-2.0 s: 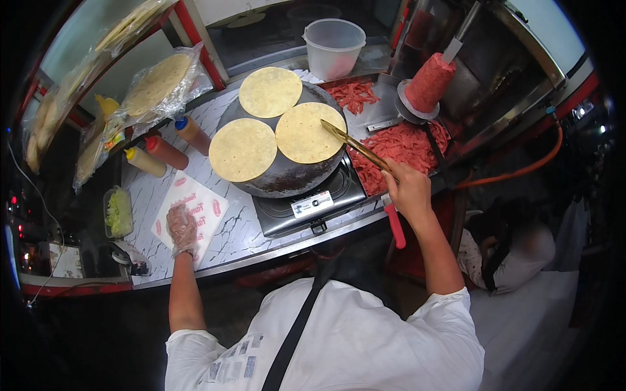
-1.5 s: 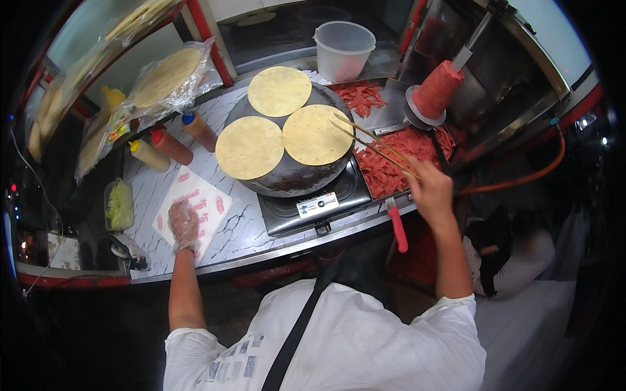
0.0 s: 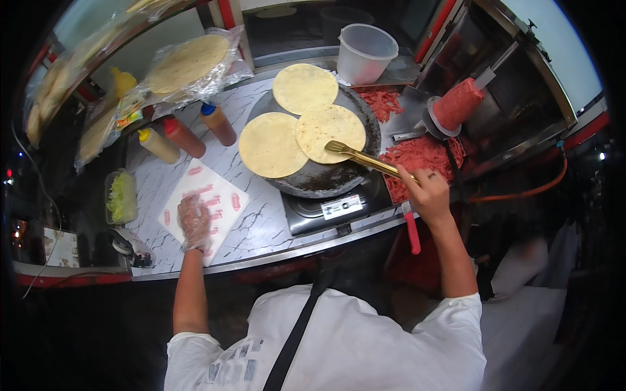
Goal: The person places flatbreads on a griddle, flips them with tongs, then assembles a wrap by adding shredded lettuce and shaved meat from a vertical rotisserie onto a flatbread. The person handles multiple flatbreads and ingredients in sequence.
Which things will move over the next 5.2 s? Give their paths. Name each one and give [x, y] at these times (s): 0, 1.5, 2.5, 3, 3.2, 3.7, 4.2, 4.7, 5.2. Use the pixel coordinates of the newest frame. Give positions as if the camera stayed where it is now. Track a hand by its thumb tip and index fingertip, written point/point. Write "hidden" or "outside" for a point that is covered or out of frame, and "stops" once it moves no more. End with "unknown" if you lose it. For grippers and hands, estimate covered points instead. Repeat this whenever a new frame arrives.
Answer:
gold metal tongs: [370, 160] [384, 187] [312, 141] [313, 171] [331, 172] [272, 190] [260, 199] [257, 222] [228, 218]
round flatbread: [331, 134] [346, 132] stops
round flatbread: [305, 89] [305, 89] [290, 108] [280, 129] stops
handful of shredded lettuce: hidden hidden hidden hidden hidden hidden [107, 187] [203, 210] [199, 210]
left hand: [203, 207]/[196, 196] [178, 212]/[170, 201] [173, 215]/[166, 204] [173, 218]/[171, 207] [130, 204]/[131, 195] [115, 192]/[117, 184] [104, 194]/[105, 184] [197, 216]/[201, 201] [185, 214]/[187, 205]
right hand: [410, 183]/[404, 167] [414, 212]/[412, 192] [332, 166]/[339, 155] [333, 197]/[340, 183] [353, 200]/[362, 187] [291, 226]/[299, 207] [285, 231]/[291, 211] [279, 246]/[285, 228] [245, 240]/[246, 225]

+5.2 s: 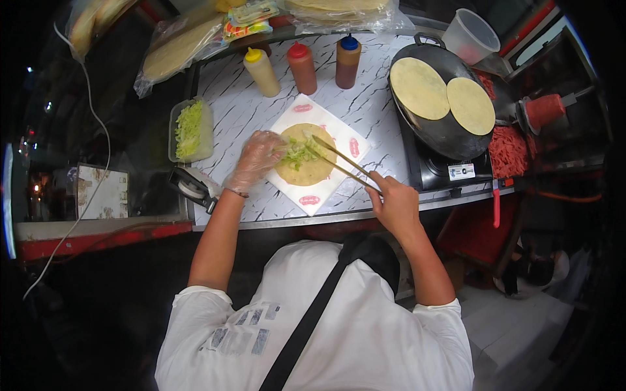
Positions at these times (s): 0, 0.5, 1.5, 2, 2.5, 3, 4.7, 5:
gold metal tongs: [348, 164] [345, 165] [383, 168] [504, 119] [500, 111] [520, 107] [493, 119] [496, 117]
portion of red shaved meat: hidden hidden hidden hidden [484, 90] [497, 67] [288, 161] [288, 161]
left hand: [282, 154]/[286, 145] [243, 144]/[243, 139] [301, 161]/[302, 135] [285, 154]/[278, 132] [271, 170]/[266, 156] [258, 164]/[254, 154] [277, 159]/[272, 152] [272, 168]/[267, 160]
right hand: [365, 190]/[368, 174] [369, 190]/[373, 174] [408, 200]/[415, 181] [506, 136]/[508, 143] [505, 128]/[507, 128] [535, 141]/[537, 130] [498, 140]/[501, 143] [501, 135]/[502, 133]

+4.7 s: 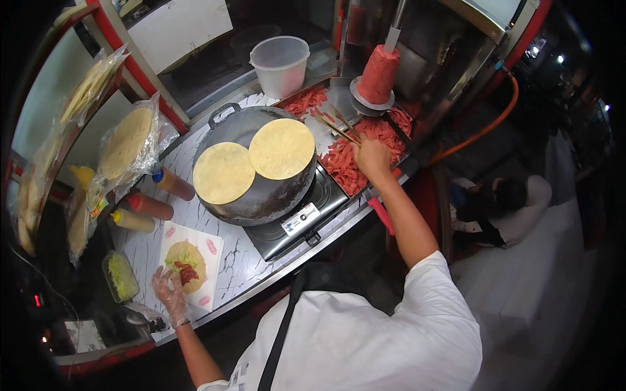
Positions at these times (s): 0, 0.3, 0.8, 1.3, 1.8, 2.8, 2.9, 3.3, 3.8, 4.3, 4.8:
gold metal tongs: [338, 127] [339, 123] [212, 232] [214, 273] [359, 139] [328, 135] [331, 133] [339, 121] [184, 270] [210, 258] [299, 174]
left hand: [175, 277]/[170, 273] [175, 285]/[170, 280] [191, 277]/[183, 266] [188, 270]/[175, 254] [190, 279]/[186, 273] [178, 284]/[175, 281] [178, 286]/[174, 282] [176, 293]/[171, 288] [188, 281]/[180, 271] [193, 274]/[179, 257] [173, 289]/[167, 279]
right hand: [355, 144]/[364, 143] [355, 136]/[358, 132] [271, 231]/[261, 220] [256, 272]/[248, 259] [377, 158]/[383, 148] [348, 148]/[350, 142] [350, 146]/[351, 141] [369, 134]/[369, 123] [228, 265]/[218, 255] [262, 264]/[250, 248] [353, 181]/[340, 168]

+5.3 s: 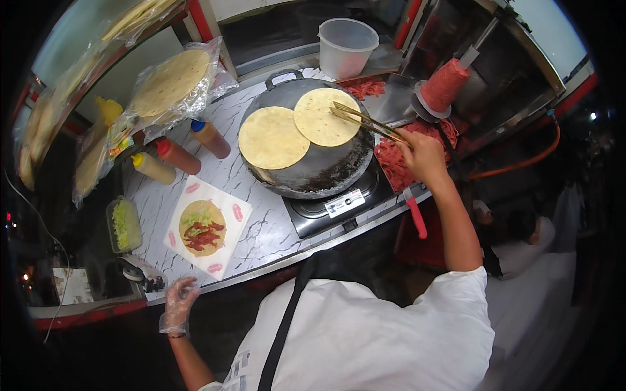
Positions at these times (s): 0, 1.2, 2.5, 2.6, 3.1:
gold metal tongs: [370, 123] [318, 160] [358, 177] stops
blue-capped sauce bottle: [210, 139] [210, 139] [231, 141] [226, 150] [171, 203]
left hand: [198, 294]/[193, 281] [235, 323]/[233, 323] [210, 335]/[210, 329] [217, 337]/[217, 331] [205, 323]/[206, 321]
right hand: [400, 142]/[400, 127] [356, 182]/[356, 164] [226, 156]/[238, 137] [226, 169]/[238, 150] [175, 212]/[182, 189]

